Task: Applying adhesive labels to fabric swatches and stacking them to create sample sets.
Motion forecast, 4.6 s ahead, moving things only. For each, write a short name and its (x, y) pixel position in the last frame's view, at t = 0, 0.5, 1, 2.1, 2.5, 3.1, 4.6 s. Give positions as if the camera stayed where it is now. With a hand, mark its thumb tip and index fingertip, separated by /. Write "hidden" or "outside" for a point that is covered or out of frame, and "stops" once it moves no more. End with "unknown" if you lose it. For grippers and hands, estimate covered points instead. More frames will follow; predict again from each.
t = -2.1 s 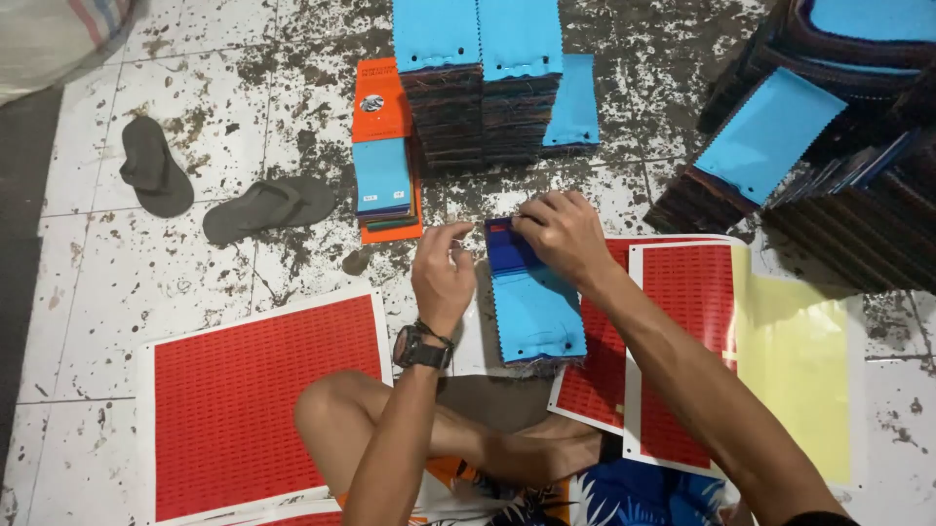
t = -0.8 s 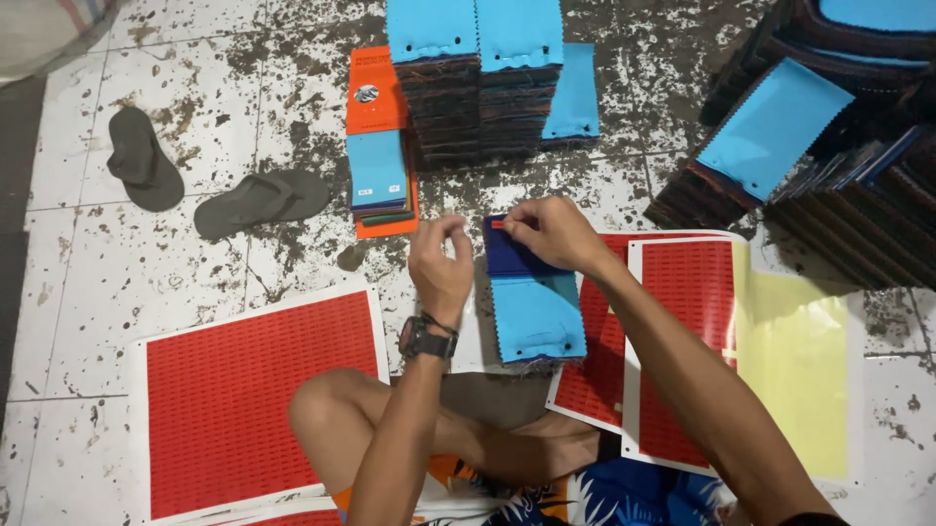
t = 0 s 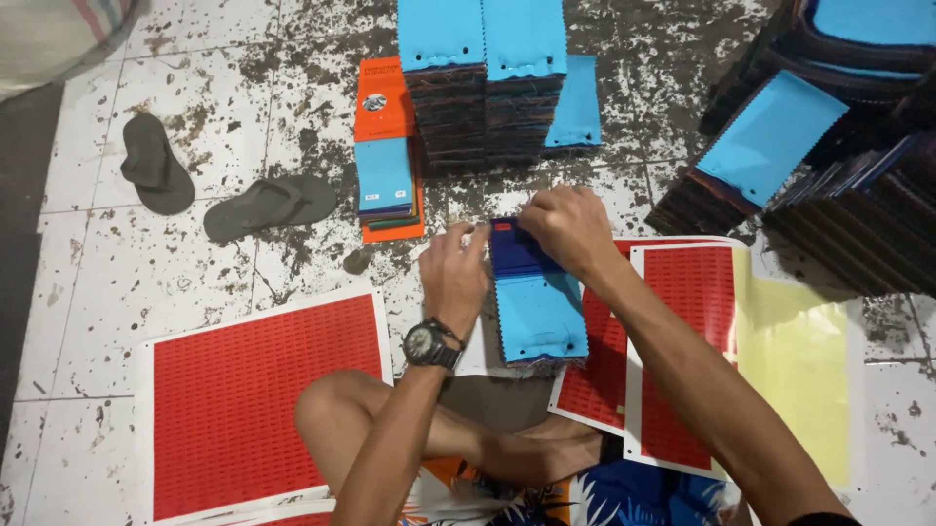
left hand: (467, 250)/(487, 229) (479, 255)/(506, 246) (464, 247)/(500, 236) (487, 284)/(491, 264) (597, 322)/(597, 301) (703, 447)/(743, 406) (686, 422)/(729, 401)
right hand: (517, 221)/(529, 228) (547, 292)/(525, 262) (538, 257)/(520, 233) (571, 312)/(594, 280) (710, 349)/(728, 323) (734, 426)/(747, 420) (713, 420)/(734, 416)

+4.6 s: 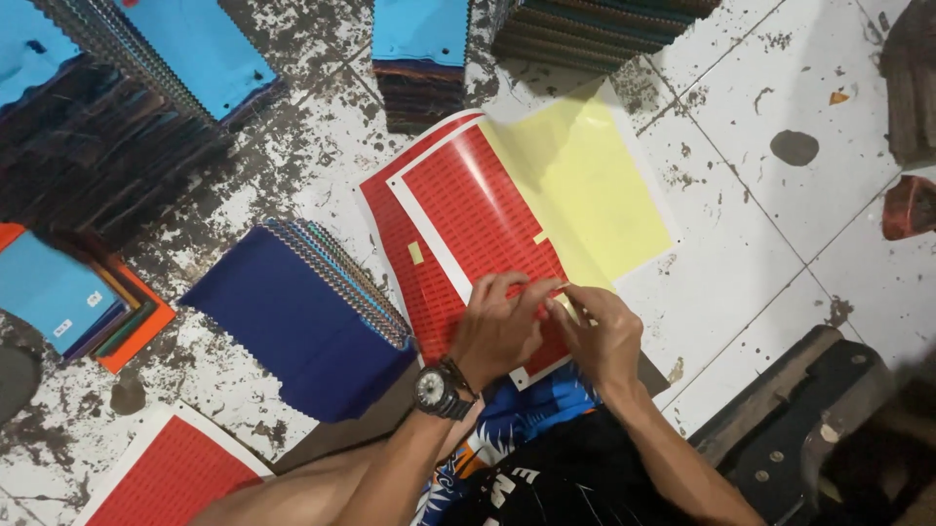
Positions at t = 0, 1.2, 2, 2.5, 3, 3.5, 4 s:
left hand: (533, 318)/(552, 281) (560, 302)/(542, 265) (566, 309)/(519, 239) (526, 267)/(515, 226) (547, 269)/(528, 200) (562, 287)/(523, 224) (526, 271)/(520, 219)
right hand: (551, 304)/(564, 288) (565, 296)/(571, 292) (587, 294)/(574, 294) (535, 290)/(560, 270) (549, 286)/(560, 272) (559, 298)/(560, 270) (535, 281)/(551, 277)

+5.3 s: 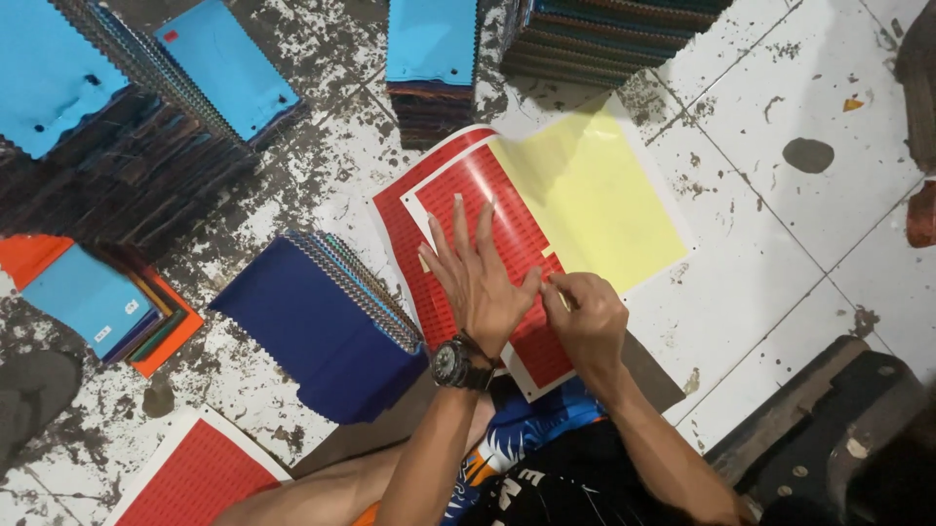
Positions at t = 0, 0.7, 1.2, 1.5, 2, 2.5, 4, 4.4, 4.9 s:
fabric swatch book with zigzag edges: (320, 326) (320, 326) (320, 326) (320, 326) (320, 326) (320, 326) (340, 328) (346, 319) (329, 340)
small red label: hidden hidden (234, 387) (244, 376) (242, 298) (245, 287) hidden hidden hidden
small red label: hidden (366, 386) hidden hidden hidden hidden hidden hidden (240, 374)
left hand: (537, 271)/(489, 203) (303, 329)/(322, 254) (158, 426)/(243, 382) (175, 402)/(252, 374) (236, 360)/(229, 336) (252, 337)/(243, 305) (225, 351)/(236, 313) (234, 333)/(244, 304) (211, 365)/(167, 323)
right hand: (534, 283)/(548, 281) (418, 335)/(426, 289) (251, 374)/(241, 370) (263, 361)/(259, 361) (255, 301)/(260, 298) (278, 287)/(271, 276) (265, 287)/(267, 283) (272, 267)/(245, 252) (268, 303)/(279, 303)

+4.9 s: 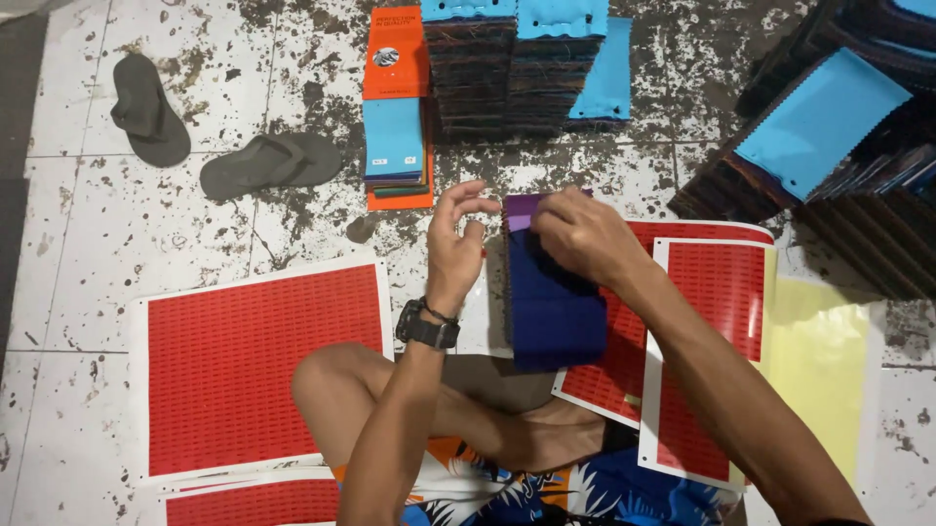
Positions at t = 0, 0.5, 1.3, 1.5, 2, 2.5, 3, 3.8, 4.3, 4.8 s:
small red label: hidden (510, 220) (521, 203) hidden hidden hidden hidden hidden hidden hidden
small red label: (484, 253) (490, 254) (487, 249) (486, 248) (484, 244) hidden hidden (505, 229) (526, 209) (519, 204)
left hand: (473, 231)/(483, 183) (481, 226)/(486, 174) (492, 228)/(516, 210) (488, 224)/(511, 208) (477, 205)/(478, 165) (487, 208)/(496, 178) (500, 234)/(518, 214) (513, 178)/(523, 159) (464, 177)/(459, 171) (492, 228)/(516, 214)
right hand: (538, 224)/(543, 230) (522, 226)/(516, 221) (539, 207)/(543, 191) (540, 206)/(543, 196) (533, 240)/(526, 225) (528, 220)/(527, 219) (533, 215)/(533, 210) (533, 234)/(520, 224) (535, 219)/(533, 216) (532, 216)/(529, 213)

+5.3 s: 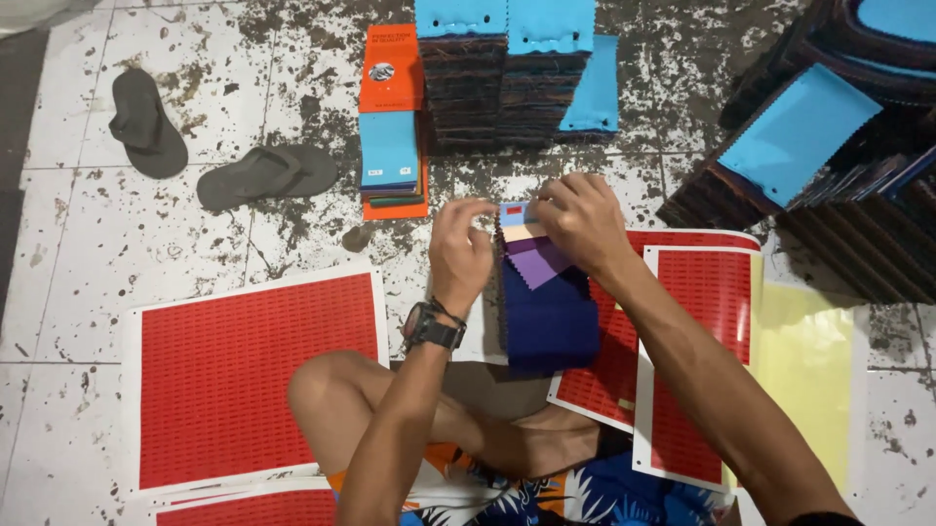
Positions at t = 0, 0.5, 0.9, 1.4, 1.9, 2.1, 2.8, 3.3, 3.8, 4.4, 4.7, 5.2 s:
left hand: (471, 228)/(494, 210) (476, 202)/(484, 181) (516, 170)/(541, 146) (475, 186)/(479, 186) (498, 234)/(512, 219) (495, 233)/(512, 218) (512, 235)/(525, 232) (504, 227)/(512, 231) (499, 219)/(523, 227) (507, 246)/(512, 216) (496, 278)/(490, 252) (617, 319)/(614, 279)
right hand: (535, 202)/(543, 212) (526, 211)/(539, 220) (519, 235)/(508, 227) (530, 227)/(526, 227) (523, 220)/(525, 223) (537, 208)/(535, 195) (556, 247)/(554, 245) (550, 237)/(537, 220) (551, 267)/(543, 260) (540, 409)/(540, 368) (601, 291)/(603, 259) (683, 332)/(696, 300)

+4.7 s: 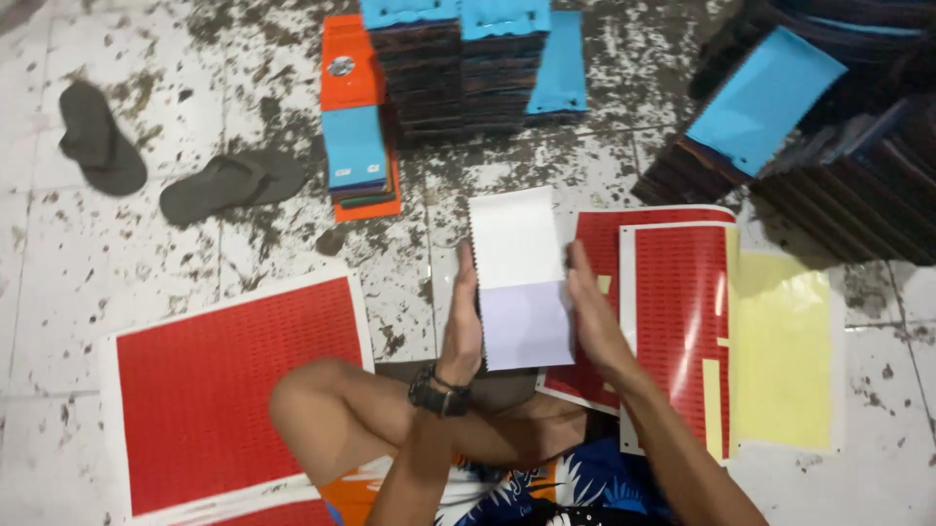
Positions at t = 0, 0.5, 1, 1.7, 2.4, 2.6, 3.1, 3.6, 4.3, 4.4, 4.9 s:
left hand: (469, 270)/(463, 243) (590, 302)/(586, 262) (686, 382)/(718, 343) (689, 383)/(722, 348) (700, 370)/(725, 337) (699, 367)/(723, 333) (722, 342)/(710, 304) (702, 345)/(730, 313) (721, 344)/(709, 285) (715, 335)/(688, 278) (702, 329)/(713, 260)
right hand: (576, 274)/(577, 241) (662, 308)/(672, 274) (707, 367)/(729, 362) (713, 361)/(720, 361) (703, 359)/(718, 361) (703, 362)/(708, 362) (715, 369)/(723, 356) (696, 352)/(713, 356) (709, 360)/(722, 348) (712, 358)/(732, 347) (697, 344)/(710, 342)

